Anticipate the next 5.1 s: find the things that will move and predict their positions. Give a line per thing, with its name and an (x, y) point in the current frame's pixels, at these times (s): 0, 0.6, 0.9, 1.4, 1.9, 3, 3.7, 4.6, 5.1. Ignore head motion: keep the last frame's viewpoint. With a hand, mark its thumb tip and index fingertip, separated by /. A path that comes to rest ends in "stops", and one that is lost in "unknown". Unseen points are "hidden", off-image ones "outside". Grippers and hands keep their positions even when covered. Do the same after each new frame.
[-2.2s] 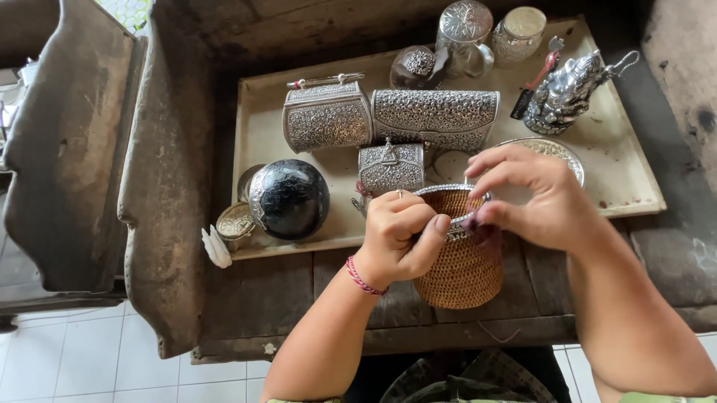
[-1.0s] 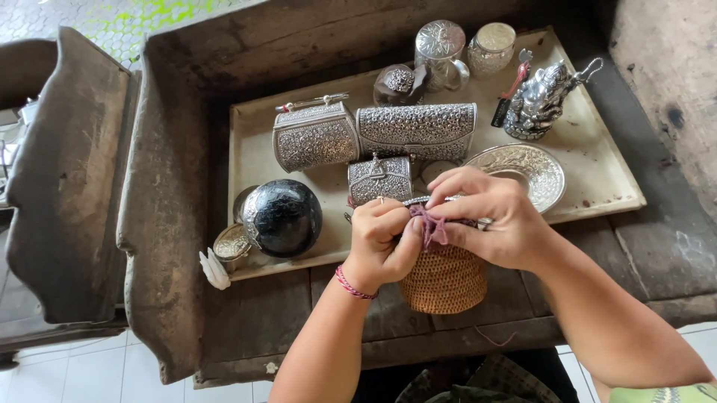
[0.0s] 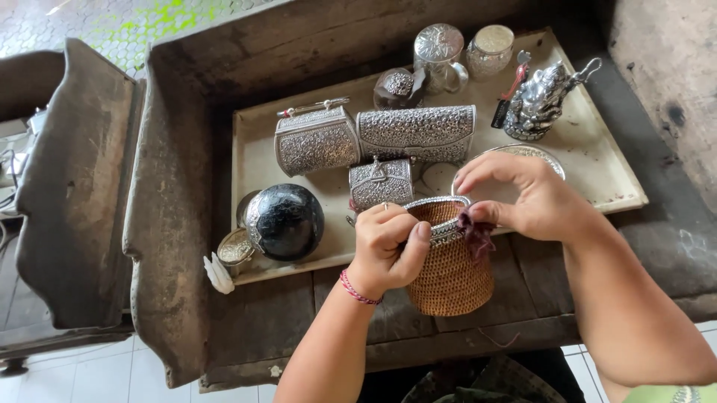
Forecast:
small purple polishing cloth: (475, 234) (476, 235) (464, 231) (432, 231) (436, 236) (455, 231) (441, 238) (445, 216) (432, 237)
left hand: (423, 224)/(417, 251) (418, 223)/(414, 249) (418, 215)/(425, 231) (396, 218)/(402, 251) (405, 237)/(410, 253) (410, 228)/(411, 250) (414, 234)/(410, 249) (404, 222)/(402, 245) (417, 230)/(414, 248)
right hand: (466, 212)/(462, 194) (464, 212)/(454, 212) (462, 211)/(451, 214) (437, 245)/(437, 224) (431, 239)/(436, 230) (453, 234)/(440, 219) (436, 241)/(447, 227) (451, 218)/(450, 204) (430, 249)/(430, 240)

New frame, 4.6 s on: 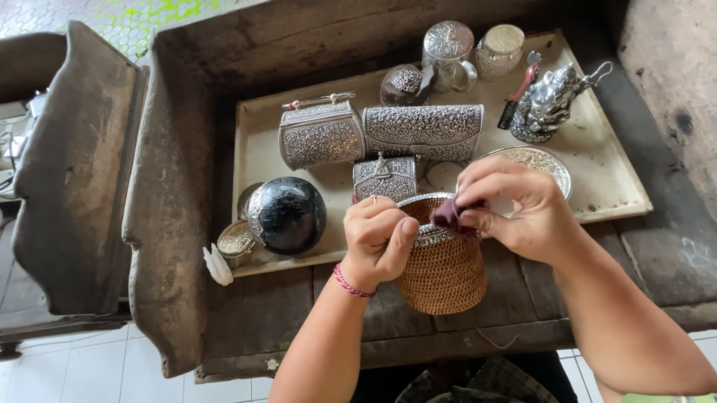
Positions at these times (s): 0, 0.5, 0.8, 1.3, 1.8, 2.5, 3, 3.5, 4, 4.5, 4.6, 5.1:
small purple polishing cloth: (451, 216) (438, 237) (467, 235) (469, 234) (472, 231) (462, 251) (457, 256) (456, 253) (456, 252) (456, 252) (470, 248) (478, 235)
left hand: (412, 221)/(407, 245) (425, 229)/(420, 247) (420, 225)/(409, 245) (422, 227)/(417, 246) (422, 231)/(417, 248) (429, 210)/(415, 247) (431, 213)/(415, 250) (430, 215)/(416, 250) (426, 216)/(406, 249) (423, 214)/(401, 247) (420, 216)/(400, 247) (424, 207)/(417, 240)
right hand: (458, 219)/(457, 204) (436, 249)/(437, 240) (478, 239)/(470, 226) (457, 230)/(452, 222) (463, 231)/(450, 225) (449, 244)/(446, 226) (440, 249)/(433, 231) (446, 245)/(433, 219) (447, 251)/(434, 221) (448, 251)/(437, 226) (466, 246)/(455, 231) (474, 233)/(469, 224)

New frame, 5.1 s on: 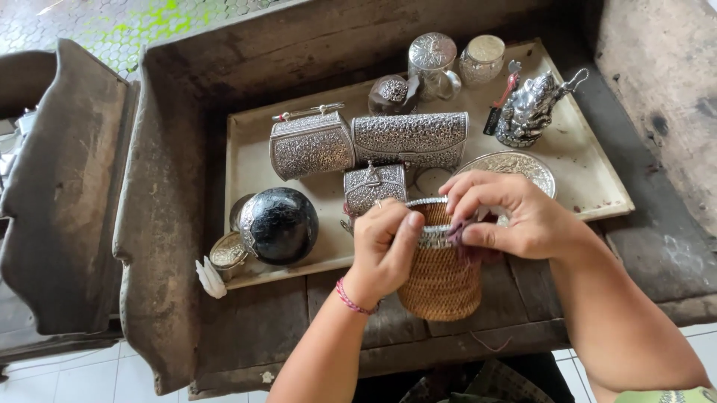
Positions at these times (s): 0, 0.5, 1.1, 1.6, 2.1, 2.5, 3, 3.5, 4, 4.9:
woven rattan basket with silver rim: (439, 263) (437, 267) (438, 268) (436, 269) (437, 269) (439, 271) (437, 273) stops
small purple polishing cloth: (466, 240) (473, 236) (468, 241) (467, 227) (460, 237) (447, 238) (450, 252) (461, 267) (457, 264) (469, 251)
left hand: (412, 213)/(407, 245) (420, 222)/(403, 257) (418, 224)/(407, 255) (423, 225)/(411, 254) (423, 226)/(417, 252) (421, 227)/(417, 251) (438, 252)/(417, 249) (442, 261)/(423, 257) (438, 254)/(419, 252) (429, 265)/(420, 254)
right hand: (461, 237)/(457, 228) (465, 238)/(461, 222) (456, 242)/(445, 216) (466, 220)/(468, 216) (466, 236)/(461, 227) (436, 255)/(440, 236) (447, 254)/(438, 238) (444, 260)/(429, 249) (443, 250)/(434, 239) (458, 228)/(447, 208)

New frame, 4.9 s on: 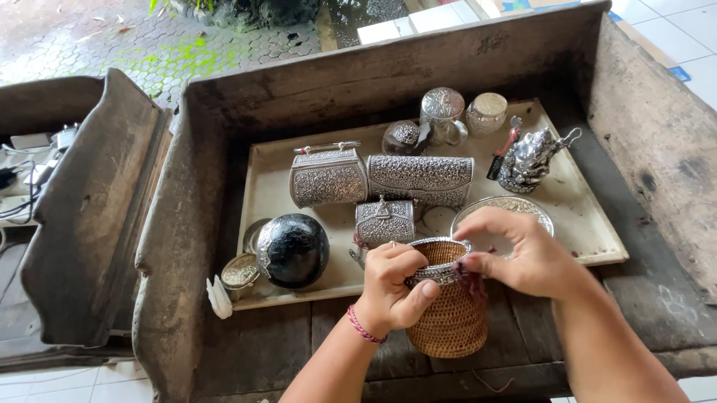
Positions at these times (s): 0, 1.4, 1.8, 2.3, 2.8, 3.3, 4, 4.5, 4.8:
small purple polishing cloth: (472, 280) (474, 282) (467, 282) (469, 284) (478, 283) (475, 281) (451, 297) (457, 289) (454, 281)
left hand: (434, 289)/(425, 280) (434, 284)/(422, 280) (435, 278)/(423, 280) (438, 279)/(423, 278) (438, 282)/(423, 281) (440, 281)/(423, 279) (435, 277)/(426, 277) (443, 267)/(431, 278) (435, 275)/(421, 277)
right hand: (461, 258)/(451, 238) (468, 263)/(459, 237) (461, 271)/(448, 248) (461, 276)/(450, 249) (469, 266)/(457, 240) (467, 266)/(456, 238) (430, 277)/(427, 243) (455, 281)/(445, 265) (449, 273)/(446, 262)

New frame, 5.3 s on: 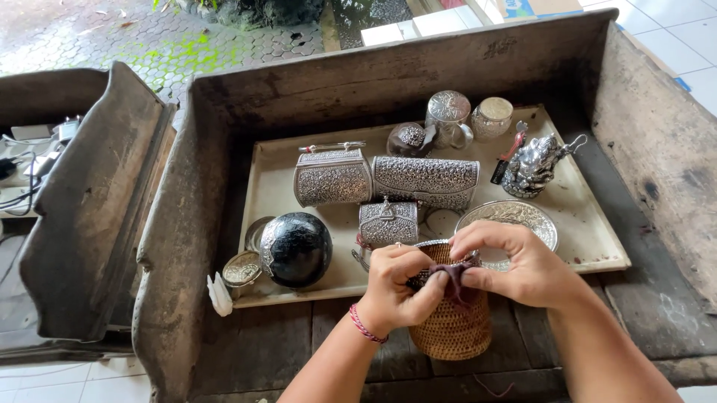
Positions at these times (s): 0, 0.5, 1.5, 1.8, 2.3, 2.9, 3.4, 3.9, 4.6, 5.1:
small purple polishing cloth: (453, 280) (461, 284) (459, 274) (467, 278) (474, 281) (459, 280) (457, 266) (458, 266) (456, 281) (455, 269)
left hand: (443, 275)/(432, 280) (449, 289)/(435, 286) (437, 293)/(428, 280) (433, 294)/(430, 277) (437, 296)/(432, 278) (437, 295)/(429, 279) (438, 294)/(428, 279) (436, 293)/(429, 277) (431, 291)/(428, 273) (431, 282)/(432, 274)
right hand: (463, 278)/(454, 260) (467, 284)/(455, 273) (457, 274)/(448, 241) (467, 274)/(453, 243) (470, 268)/(460, 245) (454, 272)/(455, 266) (453, 263)/(456, 263) (455, 265)/(448, 244) (452, 274)/(443, 254) (456, 266)/(458, 264)

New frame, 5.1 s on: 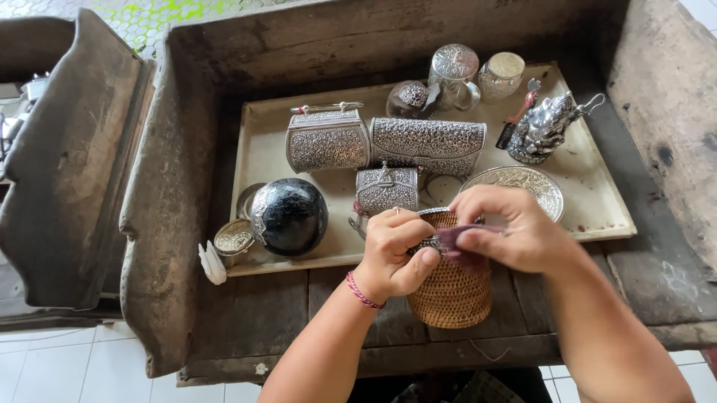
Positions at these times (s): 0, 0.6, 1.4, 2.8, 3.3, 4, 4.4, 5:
woven rattan basket with silver rim: (448, 273) (444, 274) (433, 279) (438, 280) (439, 277) (438, 278) (437, 276) (432, 275)
small purple polishing cloth: (458, 241) (477, 241) (449, 248) (455, 255) (456, 257) (476, 241) (461, 251) (473, 252)
left hand: (434, 255)/(434, 247) (442, 238)/(429, 247) (426, 215)/(416, 250) (437, 223)/(427, 257) (432, 222)/(416, 254) (438, 231)/(413, 265) (432, 224)/(408, 257) (429, 223)/(397, 250)
right hand: (460, 238)/(462, 236) (475, 225)/(472, 239) (438, 244)/(432, 241) (439, 255)/(452, 251) (449, 246)/(450, 250) (472, 237)/(483, 249) (448, 260)/(448, 249) (467, 254)/(453, 242)

